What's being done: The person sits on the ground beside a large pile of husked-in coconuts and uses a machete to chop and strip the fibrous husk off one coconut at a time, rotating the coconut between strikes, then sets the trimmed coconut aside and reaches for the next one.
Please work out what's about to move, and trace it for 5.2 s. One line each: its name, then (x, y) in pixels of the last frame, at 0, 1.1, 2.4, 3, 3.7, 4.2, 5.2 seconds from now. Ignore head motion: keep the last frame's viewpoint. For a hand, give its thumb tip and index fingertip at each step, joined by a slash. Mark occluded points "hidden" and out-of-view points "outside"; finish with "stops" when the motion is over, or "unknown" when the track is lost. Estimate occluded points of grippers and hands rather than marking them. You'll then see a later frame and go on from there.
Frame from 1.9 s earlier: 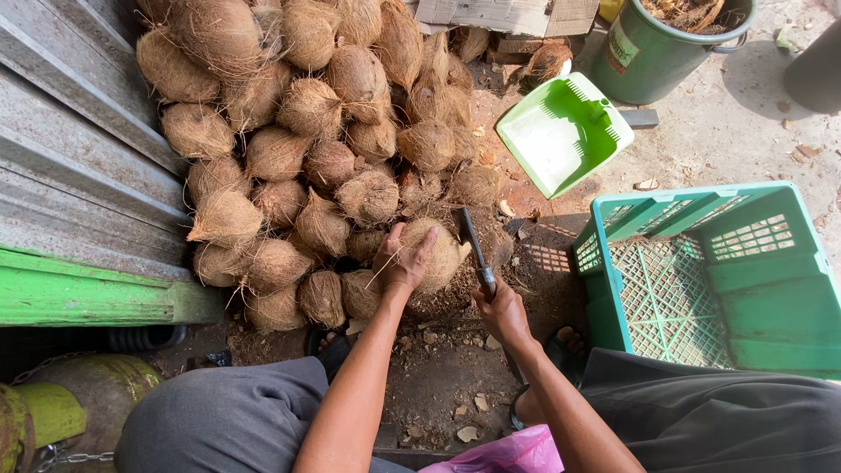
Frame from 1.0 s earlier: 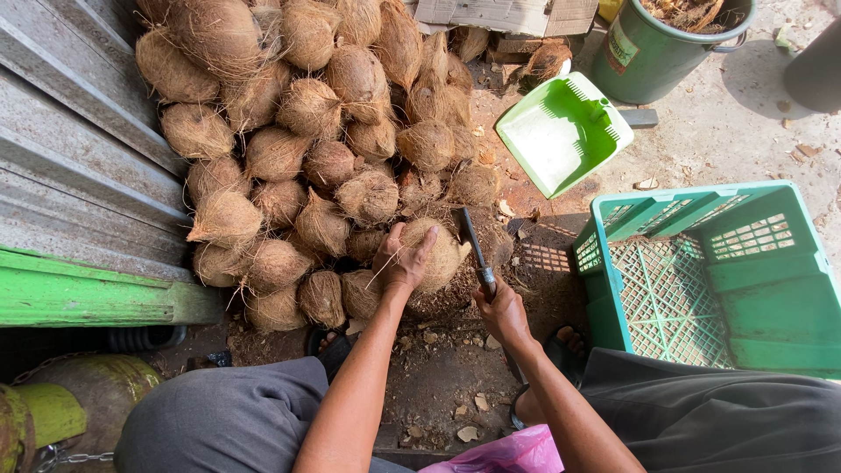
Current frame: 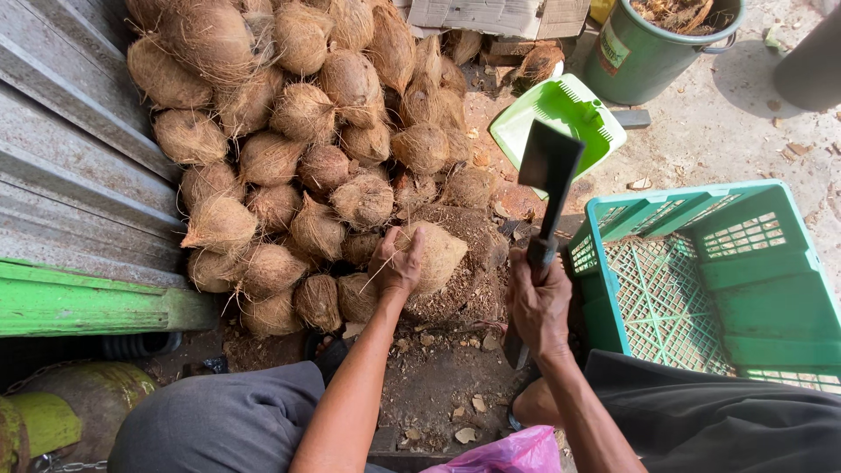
brown fibrous coconut: (422, 259) (419, 264) (407, 270) (401, 292) (408, 272) (384, 272) (391, 267)
black-bladed machete: (541, 247) (486, 291) (469, 297) (456, 273) (455, 274) (450, 280) (567, 301)
strip of coconut husk: hidden hidden hidden hidden hidden (423, 317) (533, 346)
left hand: (371, 239)/(395, 218) (416, 240)/(392, 241) (410, 254)/(389, 231) (391, 292)/(397, 254) (428, 245)/(377, 223) (405, 266)/(376, 235) (419, 273)/(373, 229)
right hand: (516, 266)/(513, 277) (477, 303)/(492, 317) (462, 312)/(472, 323) (442, 287)/(455, 295) (439, 299)/(447, 295) (438, 308)/(447, 308) (559, 336)/(573, 350)

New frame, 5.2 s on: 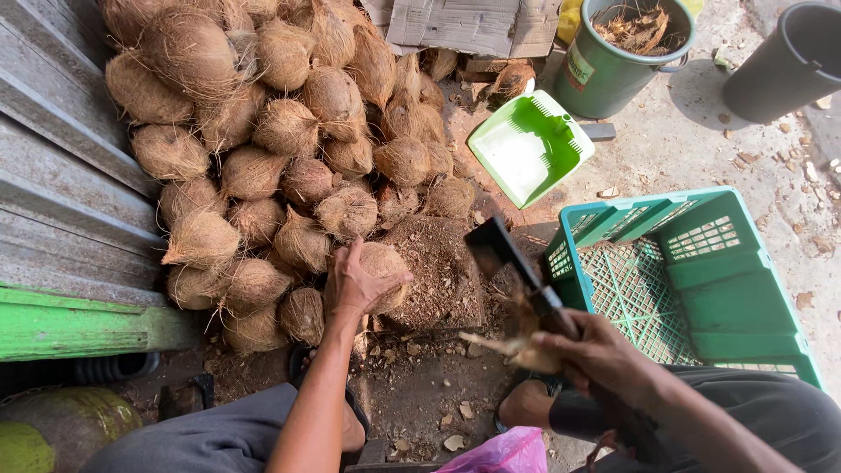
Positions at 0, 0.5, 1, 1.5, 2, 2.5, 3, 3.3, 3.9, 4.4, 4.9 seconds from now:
brown fibrous coconut: (376, 277) (375, 281) (402, 272) stops
black-bladed machete: (548, 305) (762, 32) (536, 249) (476, 304) (475, 303) (463, 307) (467, 299) (459, 306) (457, 303) (457, 304) (486, 291)
left hand: (403, 283)/(356, 241) (406, 274)/(356, 243) (427, 259)/(378, 226) (412, 256)/(382, 240) (391, 242)/(376, 242) (397, 246)/(379, 242) (395, 242)/(378, 241) (398, 241)/(382, 239) (402, 242)/(383, 243) stops
right hand: (542, 338)/(555, 352) (721, 48)/(717, 54) (525, 261)/(518, 257) (466, 313)/(468, 319) (458, 308)/(459, 318) (446, 314)/(459, 335) (452, 310)/(454, 322) (445, 313)/(451, 327) (445, 312)/(456, 327) (452, 315)/(462, 331) (463, 297)/(474, 320)

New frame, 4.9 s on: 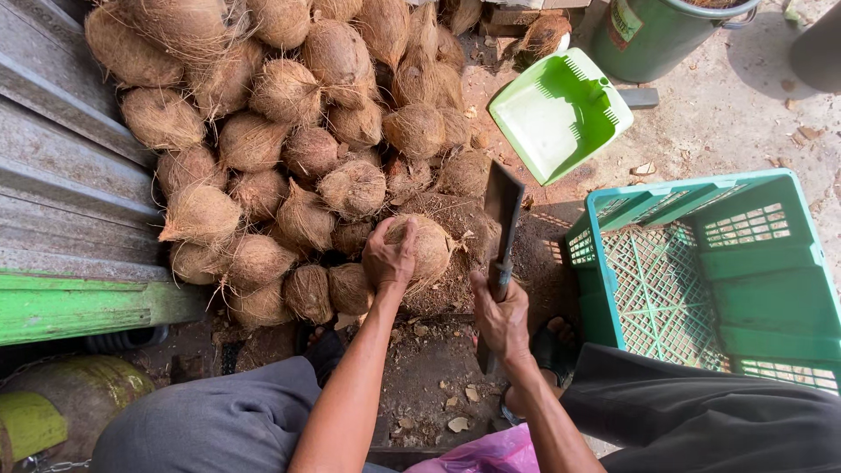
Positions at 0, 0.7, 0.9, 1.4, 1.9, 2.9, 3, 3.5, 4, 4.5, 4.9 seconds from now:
black-bladed machete: (499, 273) (467, 283) (481, 283) (464, 284) (513, 263) (460, 295) (473, 285) (493, 283) (459, 291) (469, 274) (476, 283)
left hand: (410, 223)/(392, 220) (406, 221)/(386, 220) (411, 220)/(392, 216) (425, 232)/(374, 223) (417, 219)/(390, 216) (402, 201)/(396, 224) (400, 203)/(396, 226) (398, 211)/(393, 232) (401, 207)/(393, 225) (402, 193)/(405, 211) (409, 209)/(403, 227)
right hand: (475, 279)/(485, 303) (453, 294)/(472, 314) (463, 286)/(479, 309) (452, 303)/(461, 308) (492, 284)/(494, 294) (444, 296)/(463, 322) (451, 298)/(465, 319) (464, 287)/(469, 315) (446, 301)/(452, 322) (452, 288)/(463, 308) (459, 296)/(467, 303)

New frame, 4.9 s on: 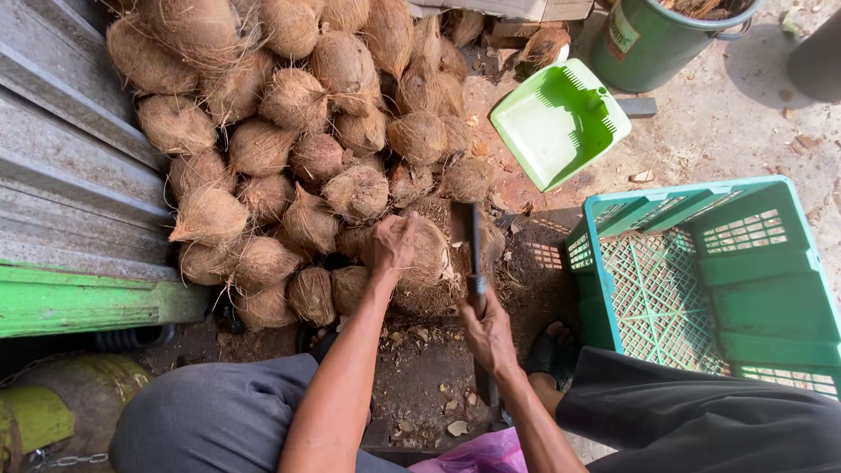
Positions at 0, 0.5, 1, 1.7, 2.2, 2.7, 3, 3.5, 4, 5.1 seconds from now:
black-bladed machete: (477, 286) (467, 296) (474, 285) (469, 292) (467, 295) (472, 283) (464, 287) (465, 290) (496, 282) (463, 293)
left hand: (412, 214)/(406, 231) (408, 212)/(402, 232) (410, 211)/(403, 230) (415, 238)/(395, 230) (403, 227)/(402, 249) (401, 213)/(398, 233) (402, 219)/(397, 236) (419, 244)/(396, 225) (400, 221)/(391, 235) (396, 227)/(386, 241)
right hand: (460, 299)/(468, 306) (452, 303)/(458, 317) (459, 294)/(463, 305) (454, 304)/(463, 312) (451, 303)/(465, 324) (452, 294)/(468, 317) (450, 299)/(457, 321) (452, 305)/(465, 321) (470, 288)/(481, 315) (446, 310)/(462, 326)

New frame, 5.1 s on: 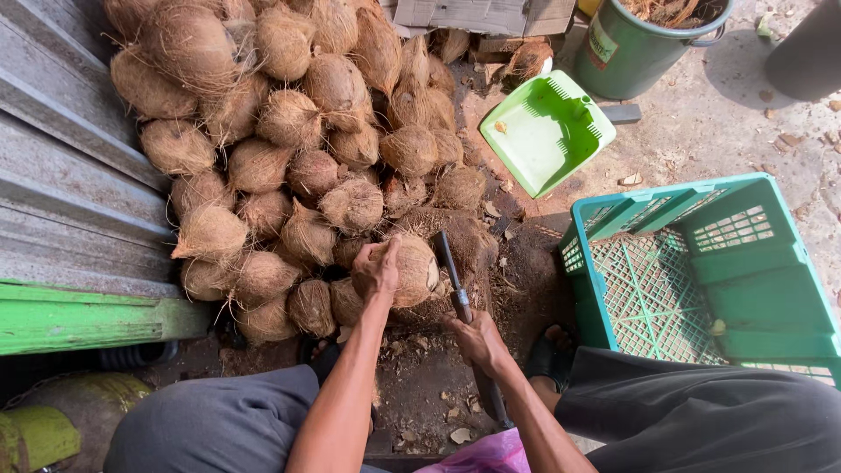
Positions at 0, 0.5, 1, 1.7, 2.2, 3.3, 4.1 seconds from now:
black-bladed machete: (461, 301) (487, 286) (508, 276) (467, 289) (460, 298) (478, 289) (472, 282)
left hand: (392, 239)/(383, 253) (402, 228)/(394, 236) (396, 228)/(394, 243) (396, 226)/(394, 242) (398, 229)/(395, 245) (407, 226)/(397, 244) (407, 233)/(391, 245)
right hand: (445, 318)/(461, 334) (469, 301)/(483, 322) (478, 289)/(480, 308) (447, 299)/(467, 323) (450, 299)/(461, 319) (455, 302)/(467, 325) (457, 298)/(468, 308)

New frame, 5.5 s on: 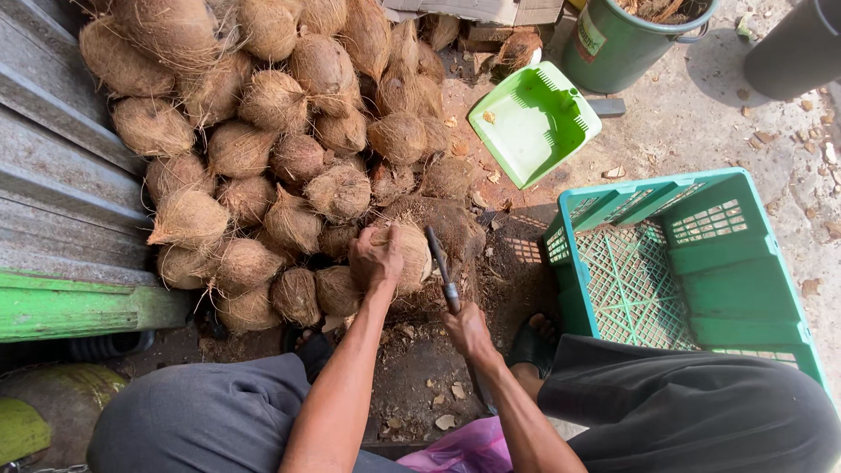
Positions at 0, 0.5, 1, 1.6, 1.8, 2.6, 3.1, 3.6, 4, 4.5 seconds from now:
black-bladed machete: (451, 293) (452, 294) (461, 288) (463, 277) (463, 290) (459, 274) (461, 271) (476, 269) (456, 279) (453, 279)
left hand: (397, 227)/(379, 237) (385, 229)/(378, 225) (391, 220)/(386, 230) (389, 219)/(378, 232) (389, 221)/(379, 235) (391, 225)/(366, 226) (398, 223)/(378, 221) (391, 221)/(372, 222) (384, 219)/(366, 225) (381, 222)/(364, 230)
right hand: (444, 312)/(449, 322) (436, 311)/(453, 325) (439, 292)/(450, 316) (443, 289)/(453, 310) (439, 289)/(450, 309) (445, 286)/(455, 292) (444, 283)/(453, 300) (453, 281)/(455, 304) (437, 290)/(442, 309) (436, 291)/(442, 308)

